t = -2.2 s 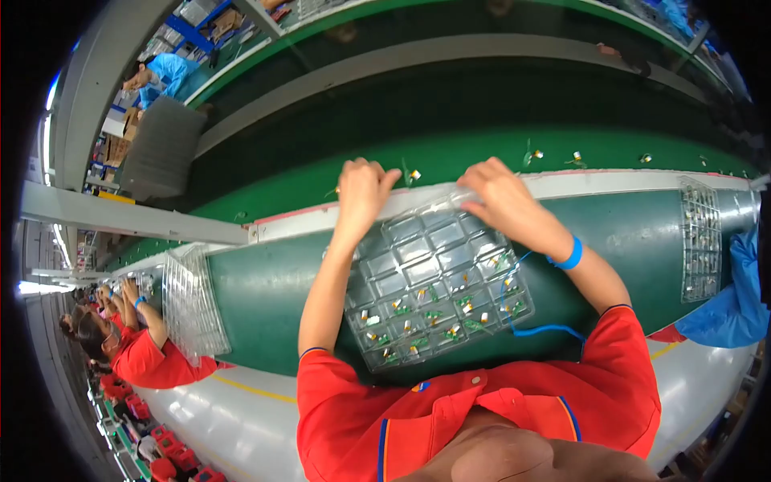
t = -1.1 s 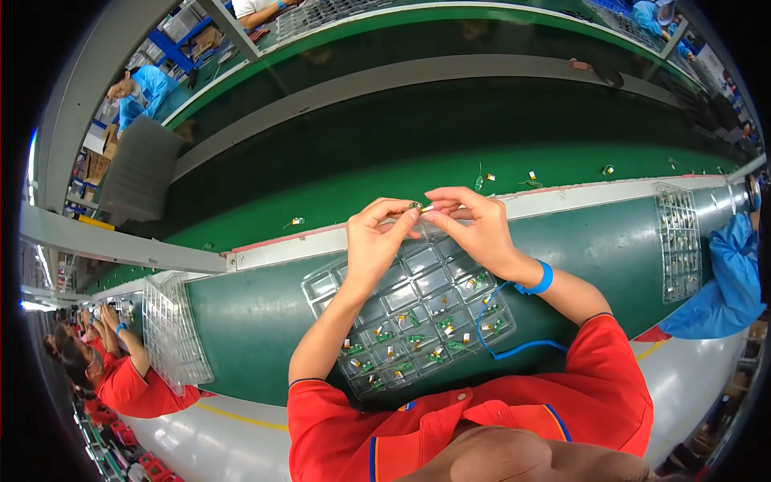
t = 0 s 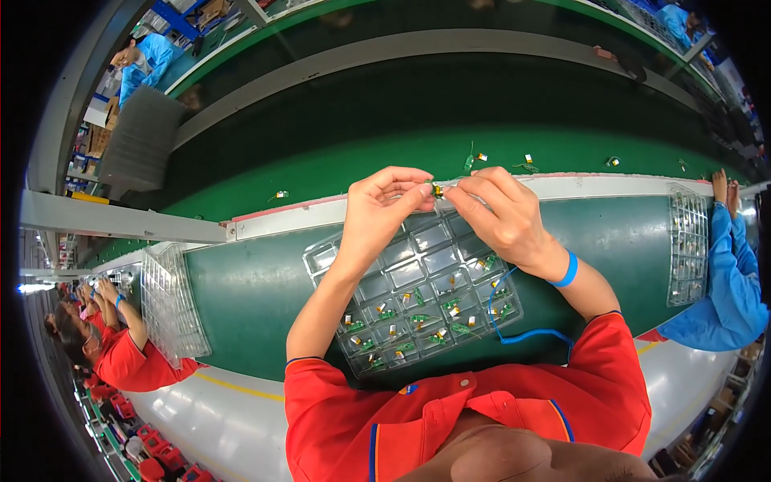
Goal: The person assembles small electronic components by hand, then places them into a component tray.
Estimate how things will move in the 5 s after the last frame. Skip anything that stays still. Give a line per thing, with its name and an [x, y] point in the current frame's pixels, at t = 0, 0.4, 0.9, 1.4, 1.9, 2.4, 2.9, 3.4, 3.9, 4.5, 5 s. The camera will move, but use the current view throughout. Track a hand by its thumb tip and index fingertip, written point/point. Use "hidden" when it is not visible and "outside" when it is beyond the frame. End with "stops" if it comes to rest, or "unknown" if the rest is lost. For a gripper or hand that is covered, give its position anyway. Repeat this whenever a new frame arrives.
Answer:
small green circuit board with battery: [436, 190] [440, 193] [445, 189] [447, 189] [445, 191] [446, 193] [360, 188] [290, 187] stops
small green circuit board with battery: [473, 160] [473, 160] [473, 160] [473, 160] [473, 160] [473, 160] [473, 160] [413, 165] [364, 168] [354, 167] [354, 167]
left hand: [426, 188]/[428, 178] [429, 190]/[431, 181] [435, 198]/[438, 181] [428, 191]/[431, 180] [432, 197]/[429, 180] [431, 197]/[432, 183] [358, 159]/[349, 160] [396, 174]/[395, 166] [383, 173]/[389, 162] [386, 172]/[395, 159] [391, 178]/[392, 160]
right hand: [467, 205]/[456, 191] [462, 207]/[456, 196] [456, 201]/[457, 192] [448, 202]/[455, 176] [448, 204]/[449, 184] [448, 203]/[449, 183] [465, 166]/[470, 159] [437, 181]/[439, 158] [411, 165]/[407, 150] [409, 176]/[411, 168] [406, 176]/[407, 169]

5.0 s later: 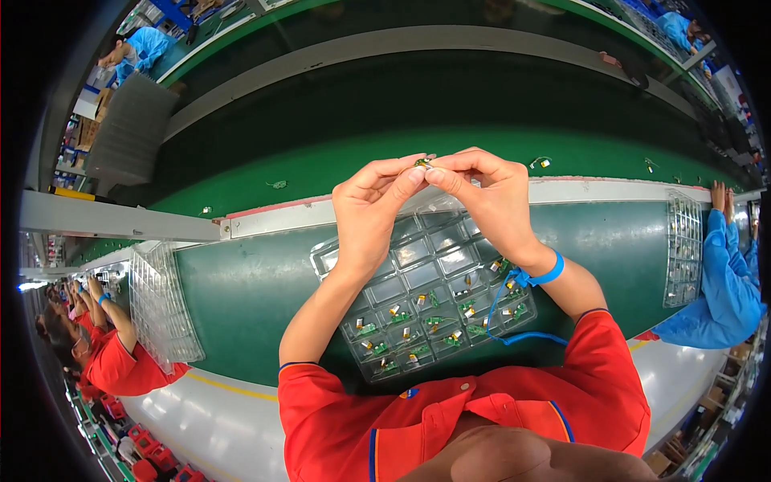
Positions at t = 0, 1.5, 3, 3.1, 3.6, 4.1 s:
small green circuit board with battery: [423, 164] [433, 165] [310, 148] stops
left hand: [417, 176]/[419, 156] [411, 172]/[412, 156] [401, 172]/[402, 165] [404, 174]/[406, 167] [406, 172]/[408, 164] [414, 172]/[421, 157]
right hand: [433, 174]/[433, 166] [429, 178]/[430, 161] [421, 177]/[420, 161] [420, 178]/[417, 165] [428, 179]/[421, 166] [431, 169]/[434, 156]

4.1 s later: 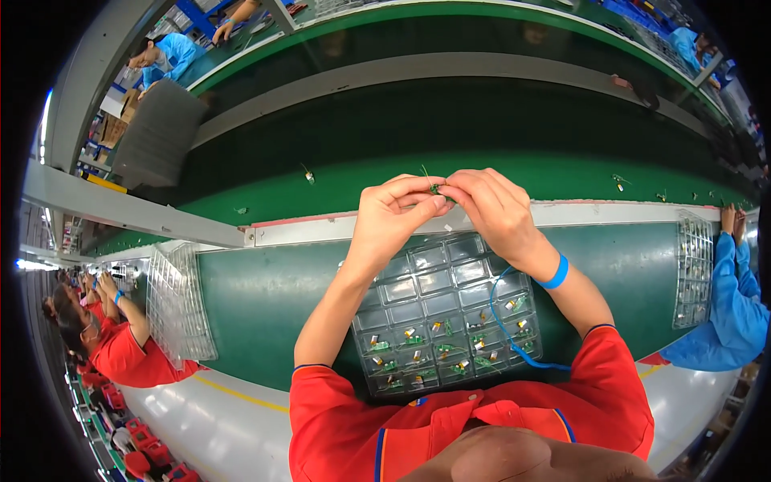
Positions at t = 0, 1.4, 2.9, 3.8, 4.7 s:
small green circuit board with battery: [436, 190] [451, 188] [450, 196] [458, 201] [367, 194]
left hand: [436, 194]/[443, 181] [435, 195]/[441, 180] [437, 201]/[437, 196] [443, 204]/[440, 196] [343, 195]/[343, 191]
right hand: [451, 192]/[454, 180] [456, 204]/[462, 192] [455, 215]/[464, 197] [461, 214]/[463, 198] [446, 189]/[442, 174]

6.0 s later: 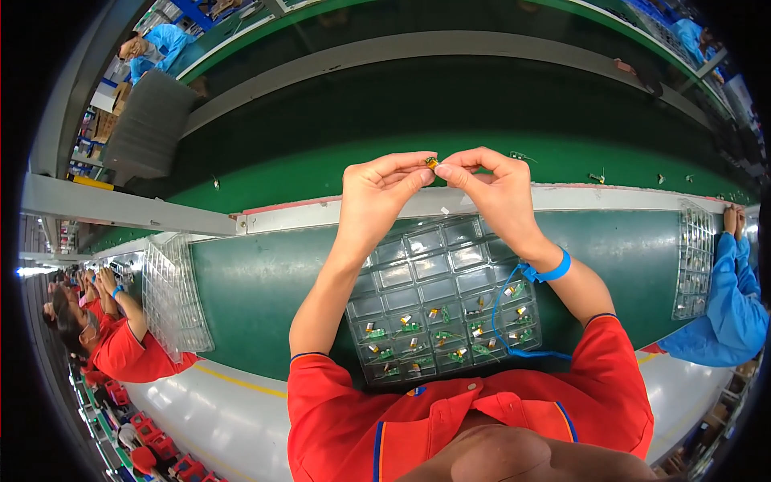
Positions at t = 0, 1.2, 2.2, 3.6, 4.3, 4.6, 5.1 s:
small green circuit board with battery: [432, 163] [442, 162] [448, 168] [312, 168] stops
small green circuit board with battery: [518, 157] hidden hidden [430, 168] [438, 160] [441, 165] [446, 165]
right hand: [443, 173]/[443, 167] [448, 176]/[451, 155] [452, 180]/[456, 165] [460, 167]/[465, 160] [455, 166]/[456, 150] [455, 178]/[464, 172] [454, 174]/[456, 166]

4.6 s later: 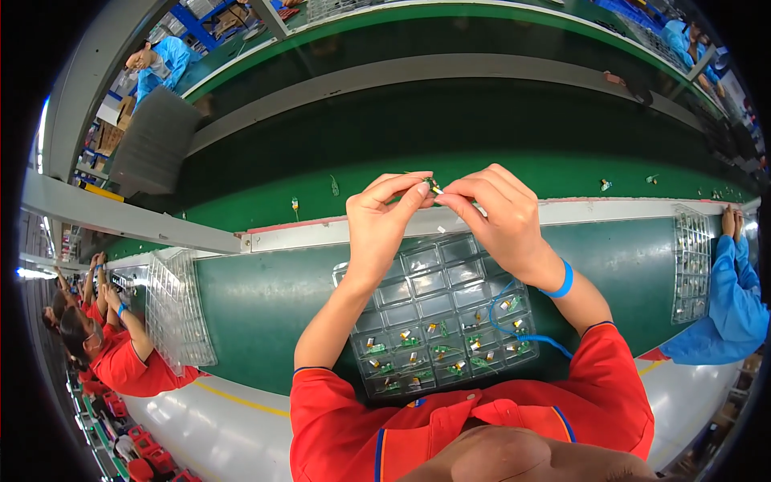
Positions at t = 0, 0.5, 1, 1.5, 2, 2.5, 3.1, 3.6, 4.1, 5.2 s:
small green circuit board with battery: [432, 186] [437, 185] [441, 190] [440, 184] [445, 184] [442, 179] [338, 197] stops
small green circuit board with battery: hidden hidden hidden hidden hidden hidden [438, 201] [429, 177] [438, 191] [444, 189]
left hand: [422, 188]/[428, 175] [428, 194]/[433, 177] [433, 197]/[435, 183] [423, 187]/[426, 176] [428, 190]/[429, 179] [423, 180]/[425, 175] [425, 206]/[428, 194] [427, 182]/[428, 174] [428, 191]/[432, 179] [431, 194]/[434, 183]
right hand: [448, 198]/[456, 192] [447, 193]/[449, 186] [449, 200]/[452, 194] [442, 202]/[446, 178] [445, 196]/[446, 180] [442, 189]/[442, 178] [450, 203]/[451, 195] [446, 182]/[444, 172] [454, 205]/[458, 197] [448, 205]/[451, 187]

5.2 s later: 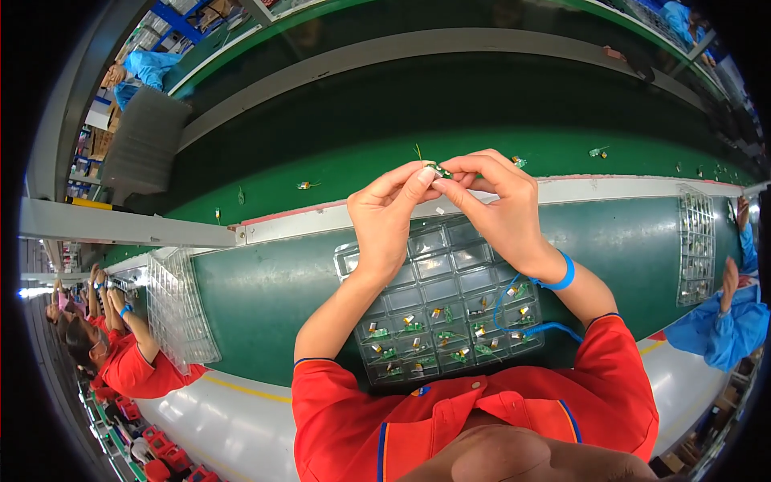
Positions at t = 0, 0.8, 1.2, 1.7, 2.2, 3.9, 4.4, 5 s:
small green circuit board with battery: [437, 170] [454, 172] [447, 175] [407, 188] [336, 181] [314, 180] stops
small green circuit board with battery: [518, 161] [518, 161] [518, 161] [518, 161] [518, 161] [435, 175] [442, 176] [450, 175]
left hand: [426, 174]/[429, 162] [430, 174]/[432, 162] [428, 176]/[429, 166] [424, 159]/[428, 155] [335, 172]/[334, 177] [423, 175]/[426, 166] [431, 184]/[435, 170] [430, 183]/[431, 172]
right hand: [444, 185]/[447, 166] [453, 182]/[455, 166] [446, 186]/[446, 171] [446, 175]/[439, 167] [471, 153]/[476, 147] [448, 183]/[452, 176] [450, 184]/[453, 176] [450, 186]/[457, 168]

